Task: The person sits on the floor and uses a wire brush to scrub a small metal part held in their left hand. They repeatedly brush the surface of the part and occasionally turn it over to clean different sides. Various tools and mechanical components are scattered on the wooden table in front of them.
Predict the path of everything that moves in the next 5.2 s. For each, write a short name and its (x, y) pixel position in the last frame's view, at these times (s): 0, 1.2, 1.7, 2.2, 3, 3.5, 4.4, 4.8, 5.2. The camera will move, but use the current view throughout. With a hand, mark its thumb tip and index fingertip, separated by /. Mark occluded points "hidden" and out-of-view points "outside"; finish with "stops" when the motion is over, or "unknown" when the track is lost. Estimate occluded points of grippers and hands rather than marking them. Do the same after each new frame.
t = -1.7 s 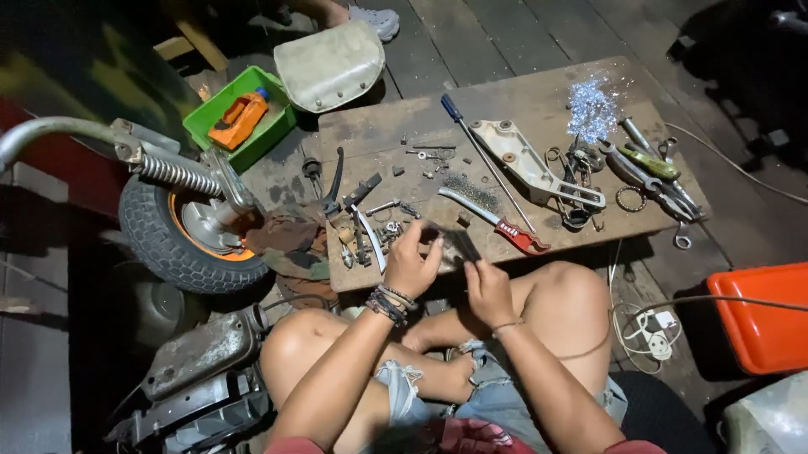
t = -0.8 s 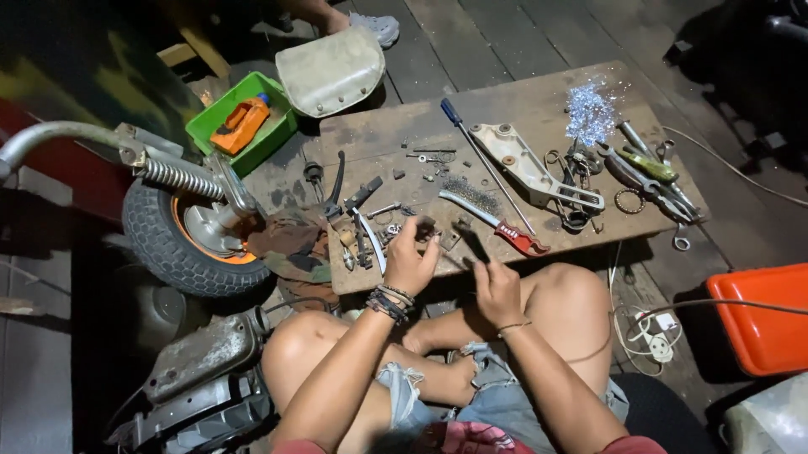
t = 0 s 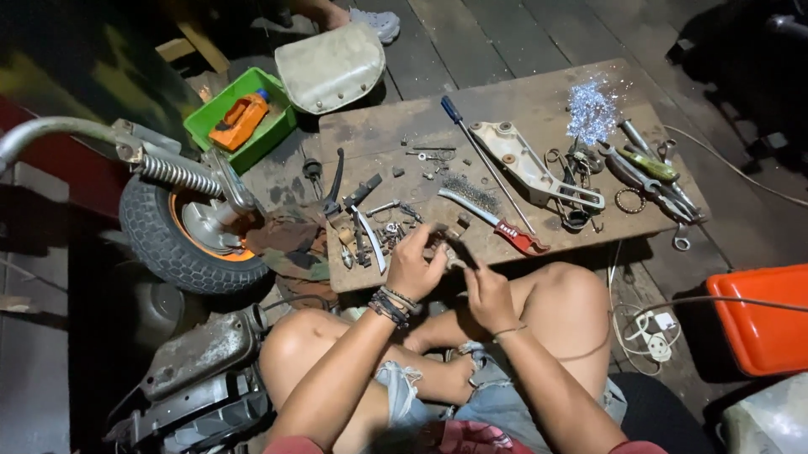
flat black abrasive scrubber: (461, 251) (442, 227) (463, 228) (451, 230) (465, 225) (446, 238) (456, 252) (457, 247) (464, 236)
small metal part with a thin rod: (441, 243) (412, 230) (417, 226) (419, 231) (419, 229) (425, 235) (432, 240) (434, 244) (442, 244)
left hand: (443, 246)/(443, 229) (401, 218)/(404, 215) (418, 216)/(420, 221) (422, 222)/(424, 226) (419, 218)/(421, 225) (431, 229)/(431, 235) (433, 227)/(435, 237) (434, 228)/(436, 236) (440, 231)/(443, 239)
right hand: (467, 270)/(467, 276) (446, 252)/(442, 260) (465, 253)/(460, 266) (461, 255)/(457, 254) (471, 248)/(469, 264) (455, 256)/(460, 268) (463, 269)/(463, 277) (468, 267)/(468, 274) (474, 261)/(473, 273)

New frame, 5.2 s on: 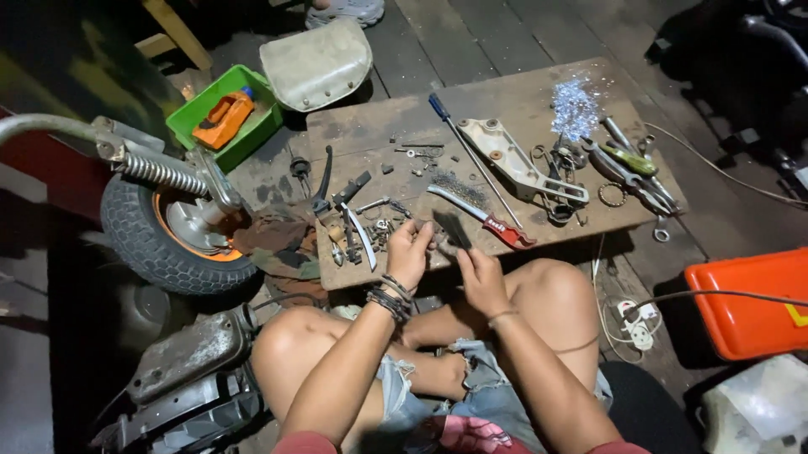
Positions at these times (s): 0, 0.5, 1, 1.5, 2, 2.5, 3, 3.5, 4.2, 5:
flat black abrasive scrubber: (452, 230) (439, 221) (424, 223) (428, 207) (452, 203) (446, 216) (446, 213) (456, 208) (458, 218) (465, 222)
small metal part with a thin rod: (431, 237) (416, 230) (406, 228) (410, 222) (432, 217) (428, 225) (429, 220) (438, 218) (425, 227) (429, 229)
left hand: (429, 224)/(431, 232) (412, 214)/(415, 219) (400, 212)/(404, 220) (399, 209)/(403, 215) (427, 199)/(429, 204) (417, 208)/(420, 213) (419, 206)/(423, 213) (429, 202)/(432, 208) (426, 211)/(428, 217) (424, 215)/(426, 221)
right hand: (462, 254)/(461, 266) (447, 241)/(454, 243) (435, 240)/(438, 246) (435, 226)/(445, 231) (460, 225)/(461, 224) (452, 233)/(459, 234) (455, 231)/(458, 232) (463, 227)/(463, 228) (461, 236)/(466, 240) (471, 236)/(476, 233)

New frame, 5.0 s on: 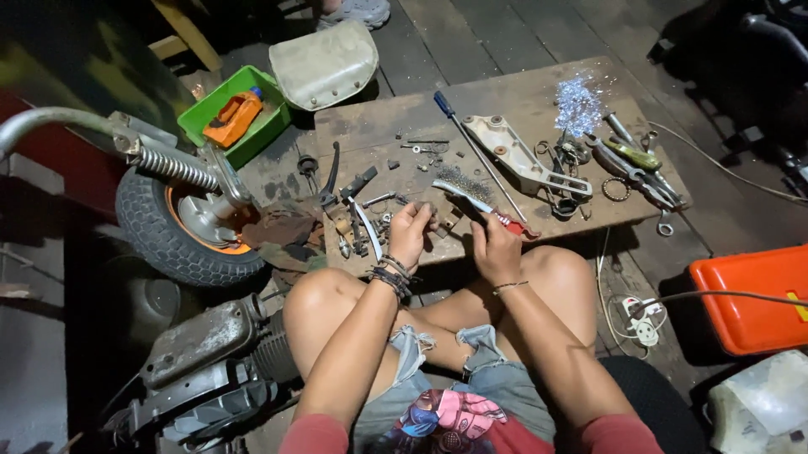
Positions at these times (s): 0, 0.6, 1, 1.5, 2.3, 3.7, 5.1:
flat black abrasive scrubber: (468, 211) (464, 211) (473, 205) (460, 214) (467, 212) (457, 216) (457, 225)
right hand: (473, 224)/(478, 222) (468, 226)/(473, 225) (474, 220)/(479, 220) (463, 229)/(476, 237) (469, 225)/(475, 230) (461, 231)/(473, 236) (460, 235)/(467, 234)

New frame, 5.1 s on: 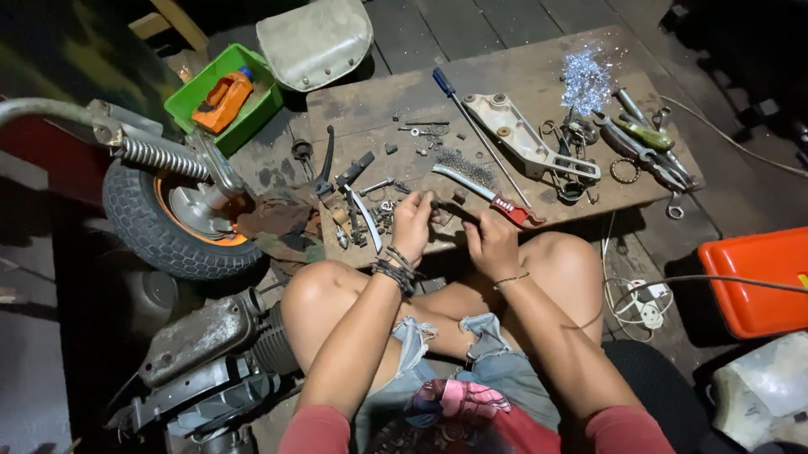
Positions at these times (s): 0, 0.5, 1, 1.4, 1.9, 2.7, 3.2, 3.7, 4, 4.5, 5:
flat black abrasive scrubber: (460, 213) (475, 200) (465, 207) stops
left hand: (429, 193)/(435, 202) (436, 192)/(439, 201) (451, 210)/(449, 201) (440, 207)/(441, 199) (440, 202)/(441, 197) (451, 209)/(446, 202) (451, 206)/(451, 201) (452, 206)/(455, 202) (445, 200)/(444, 193) (454, 208)/(449, 198) (456, 211)/(449, 201)
right hand: (463, 223)/(470, 222) (479, 216)/(482, 211) (469, 227)/(468, 202) (472, 218)/(476, 212) stops

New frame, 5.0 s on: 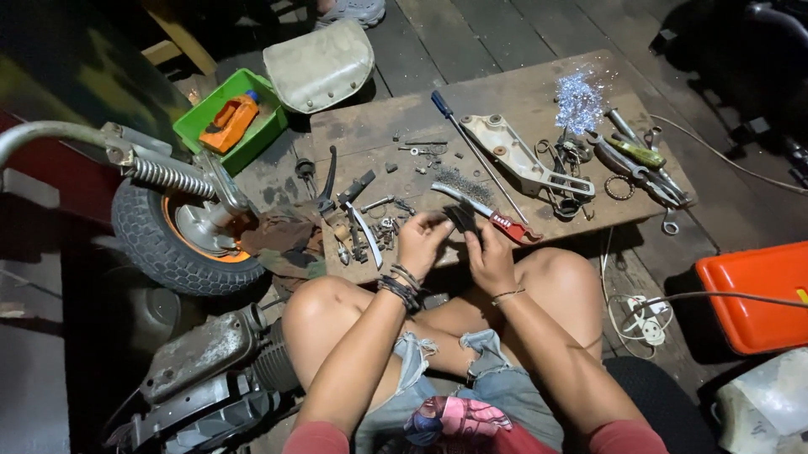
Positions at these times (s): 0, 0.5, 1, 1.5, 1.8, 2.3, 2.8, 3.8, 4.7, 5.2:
flat black abrasive scrubber: (461, 218) (465, 216) (458, 218) (458, 218) (460, 215) (458, 207) (471, 196) (465, 207) (471, 222) (478, 216)
small metal part with a thin rod: (441, 222) (445, 226) (436, 219) (426, 208) (431, 208) (438, 218) (442, 192) (441, 208) (441, 216) (453, 218)
left hand: (450, 226)/(444, 216) (454, 231)/(451, 223) (441, 216)/(436, 206) (432, 209)/(430, 200) (437, 211)/(435, 200) (448, 222)/(446, 213) (457, 198)/(451, 186) (453, 211)/(446, 202) (450, 216)/(436, 194) (466, 228)/(456, 208)
right hand: (468, 236)/(468, 231) (468, 233)/(473, 237) (464, 235)/(467, 235) (467, 234)/(467, 233) (468, 231)/(466, 227) (465, 226)/(464, 224) (474, 215)/(472, 206) (470, 226)/(465, 232) (477, 236)/(475, 243) (482, 233)/(473, 237)

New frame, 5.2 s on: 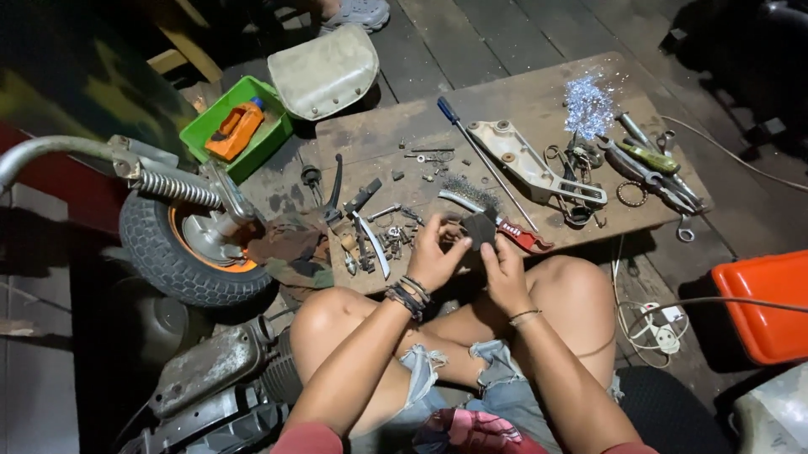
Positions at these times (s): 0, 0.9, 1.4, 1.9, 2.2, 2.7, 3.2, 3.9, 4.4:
flat black abrasive scrubber: (480, 228) (475, 214) (454, 214) (462, 215) (464, 216) (464, 225) (463, 215) (452, 209) (457, 204)
small metal part with a thin rod: (454, 231) (419, 206) (431, 218) (441, 227) (445, 231) (440, 224) (440, 220) (420, 192) (435, 219)
left hand: (467, 241)/(457, 221) (426, 211)/(415, 191) (444, 223)/(436, 210) (455, 229)/(449, 223) (459, 238)/(454, 226) (450, 227)/(444, 216) (453, 226)/(438, 210) (410, 197)/(414, 183) (446, 220)/(446, 211)
right hand: (484, 246)/(476, 250) (479, 235)/(478, 233) (460, 231)/(461, 230) (472, 238)/(473, 224) (475, 239)/(472, 225) (476, 244)/(471, 230) (471, 235)/(464, 224) (462, 236)/(466, 206) (461, 230)/(465, 204)

